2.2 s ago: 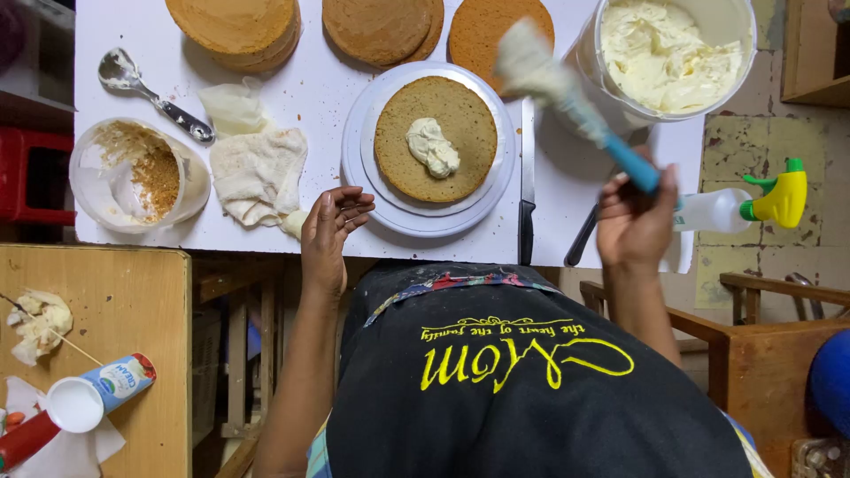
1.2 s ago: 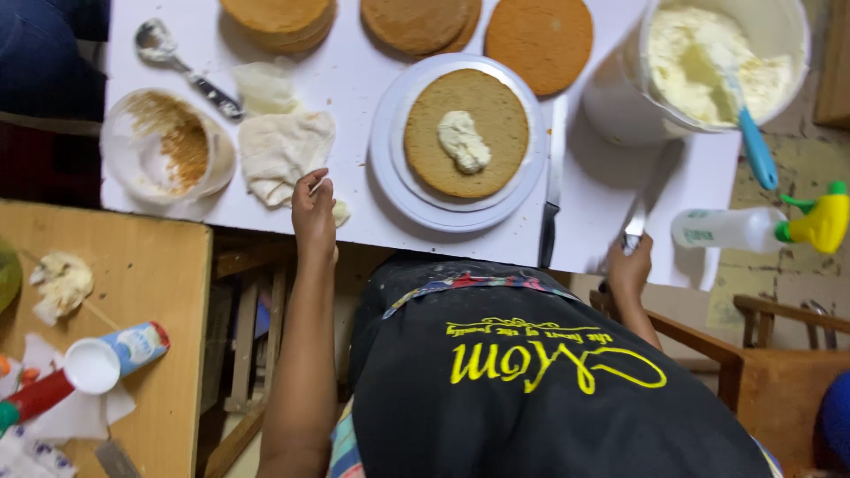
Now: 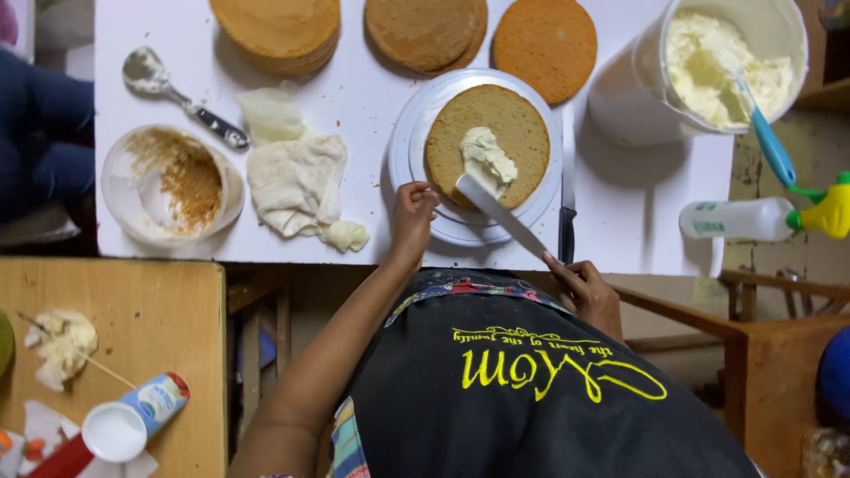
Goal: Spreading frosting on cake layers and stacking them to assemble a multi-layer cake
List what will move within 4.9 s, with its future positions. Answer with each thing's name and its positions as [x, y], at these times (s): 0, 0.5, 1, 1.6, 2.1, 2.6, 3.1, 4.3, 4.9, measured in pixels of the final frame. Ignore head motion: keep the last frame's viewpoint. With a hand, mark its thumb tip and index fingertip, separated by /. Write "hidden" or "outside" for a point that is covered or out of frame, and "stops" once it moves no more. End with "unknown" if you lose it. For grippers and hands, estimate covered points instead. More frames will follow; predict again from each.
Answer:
black-handled metal palette knife: [525, 236] [561, 252] [586, 261] [546, 218] [555, 224] [578, 236] [602, 229] [561, 185] [444, 165]
left hand: [435, 196]/[426, 186] [563, 132]/[593, 132] [544, 158]/[543, 163] [558, 196]/[583, 152] [605, 205]/[592, 163] [607, 195]/[584, 151] [535, 175]/[570, 168] [436, 239]/[429, 178] [548, 217]/[563, 197]
right hand: [555, 283]/[545, 257] [595, 305]/[588, 283] [629, 314]/[619, 293] [567, 222]/[551, 219] [573, 221]/[557, 219] [606, 248]/[588, 237] [631, 270]/[620, 258] [579, 244]/[576, 210] [705, 142]/[724, 122]

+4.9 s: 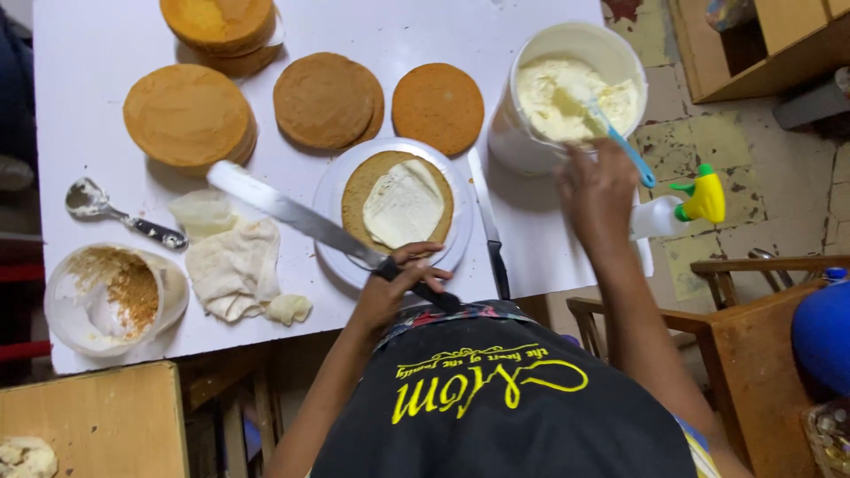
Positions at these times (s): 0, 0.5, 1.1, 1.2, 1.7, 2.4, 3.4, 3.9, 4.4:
blue-handled silicone spatula: [610, 130] [582, 133] [564, 151] [516, 168] [440, 210] [594, 124] [590, 134] stops
black-handled metal palette knife: [332, 236] [279, 272] [293, 259] [303, 257] [301, 263] [289, 273] [443, 225] [441, 226] [436, 246]
left hand: [425, 265]/[441, 243] [383, 278]/[388, 257] [392, 280]/[396, 258] [397, 275]/[402, 254] [386, 281]/[393, 262] [377, 291]/[384, 269] [394, 270]/[336, 232] stops
right hand: [559, 170]/[567, 152] [621, 149]/[615, 140] [588, 210]/[573, 193] [545, 232]/[541, 211] [487, 252]/[477, 238] [619, 168]/[590, 155] [480, 266]/[465, 240] [467, 268]/[459, 246] [481, 273]/[461, 255]

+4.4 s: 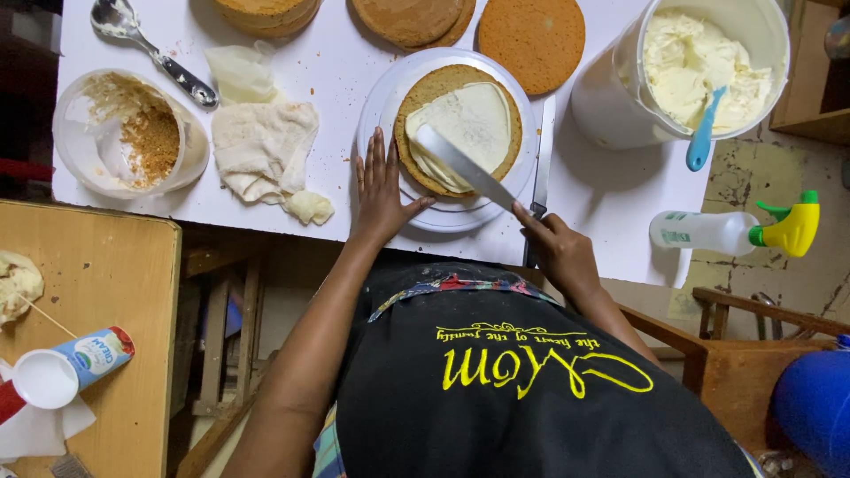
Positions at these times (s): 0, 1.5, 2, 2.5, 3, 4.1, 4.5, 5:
black-handled metal palette knife: [491, 189] [469, 194] [517, 183] [525, 148] [480, 196] [474, 185] [492, 190] [523, 152]
right hand: [529, 231]/[515, 206] [510, 236]/[494, 213] [535, 238]/[531, 209] [543, 188]/[540, 174] [515, 242]/[505, 223] [498, 228]/[493, 213] [541, 227]/[527, 212] [544, 204]/[539, 185]

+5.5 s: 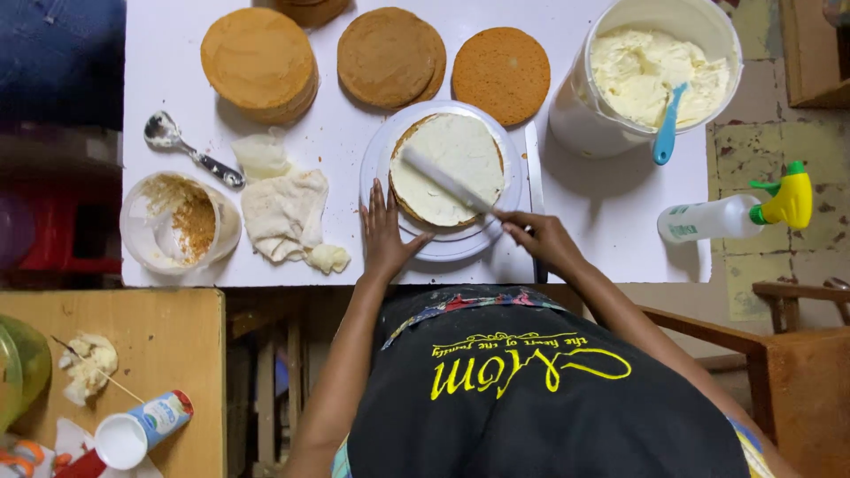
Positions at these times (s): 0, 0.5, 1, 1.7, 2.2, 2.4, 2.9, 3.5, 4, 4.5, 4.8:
blue-handled silicone spatula: [672, 113] [672, 113] [672, 113] [672, 113] [672, 113] [672, 113] [672, 113] [672, 113] [724, 88] [693, 127] [656, 129]
black-handled metal palette knife: [470, 198] [574, 229] [622, 283] [599, 236] [556, 219] [559, 220] [578, 168] [354, 213] [343, 218] [347, 223] [362, 214]
orange round cake layer: [501, 77] [501, 77] [500, 75] [454, 136] [446, 165] stops
left hand: [435, 236]/[390, 183] [420, 95]/[418, 83] [492, 66]/[459, 68] [431, 121]/[418, 110] [424, 159]/[393, 130] [421, 166]/[390, 138] [504, 192]/[480, 149] [439, 215]/[451, 196] [423, 234]/[429, 211] [422, 238]/[431, 217] [434, 235]/[444, 210]
right hand: [506, 229]/[496, 217] [577, 293]/[575, 270] [614, 337]/[619, 316] [604, 293]/[601, 275] [568, 269]/[561, 247] [569, 273]/[564, 250] [585, 244]/[567, 217] [714, 127]/[739, 92] [755, 105]/[764, 132] [737, 138]/[730, 167] [682, 144]/[663, 154]

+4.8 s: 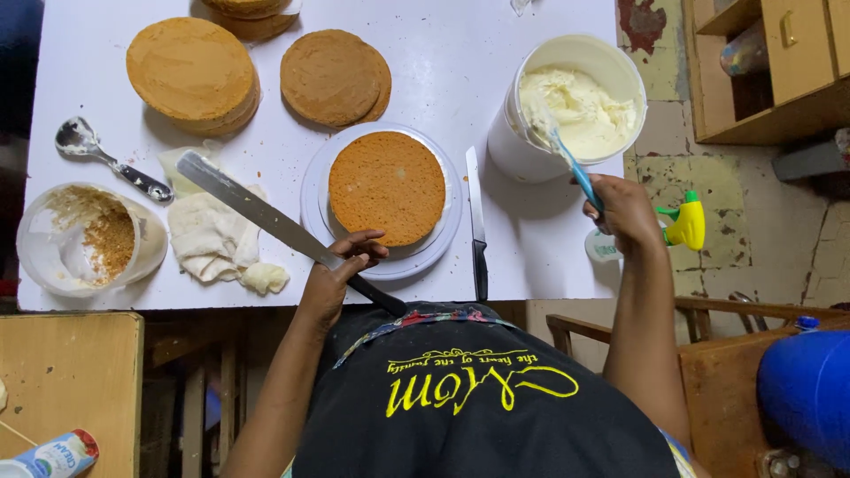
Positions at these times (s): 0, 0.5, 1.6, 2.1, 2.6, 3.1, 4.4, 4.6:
blue-handled silicone spatula: [571, 162] [560, 148] [553, 146] stops
black-handled metal palette knife: [295, 235] [299, 232] [298, 230] [452, 193] [433, 217] [419, 222] [427, 187] [395, 228]
left hand: [369, 257]/[380, 232] [373, 255]/[384, 230] [369, 256]/[379, 235] [339, 219]/[323, 198] [229, 229]/[229, 218] [386, 248]/[319, 186] stops
right hand: [594, 175]/[579, 184] [574, 161]/[571, 181] [604, 175]/[560, 160] [464, 247]/[468, 209] [455, 256]/[441, 227] [446, 262]/[433, 236] [451, 227]/[444, 210] [422, 259]/[410, 240]

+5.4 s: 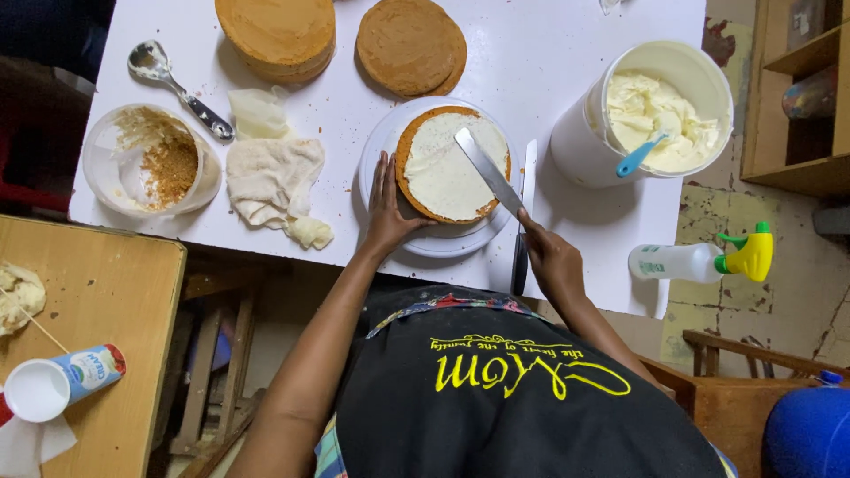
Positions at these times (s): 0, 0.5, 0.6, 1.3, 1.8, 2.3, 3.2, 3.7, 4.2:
black-handled metal palette knife: [505, 194] [507, 197] [474, 215] [470, 190] [502, 206] [517, 184] [545, 230] [565, 226] [562, 226]
brown round cake layer: [406, 45] [406, 45] [406, 45] [406, 45] [406, 45] [406, 45] [418, 34] [488, 37] [461, 158]
left hand: [438, 223]/[392, 154] [440, 221]/[393, 155] [440, 222]/[394, 155] [439, 222]/[395, 154] [438, 223]/[393, 156] [417, 209]/[371, 151] [403, 22]/[386, 7] [466, 32]/[448, 11] [424, 139]/[407, 110]
right hand: [521, 241]/[515, 215] [525, 242]/[518, 223] [494, 259]/[488, 238] [502, 222]/[487, 202] [533, 250]/[525, 229] [539, 237]/[534, 210] [533, 297]/[541, 277] [559, 276]/[569, 253] [565, 276]/[570, 253]

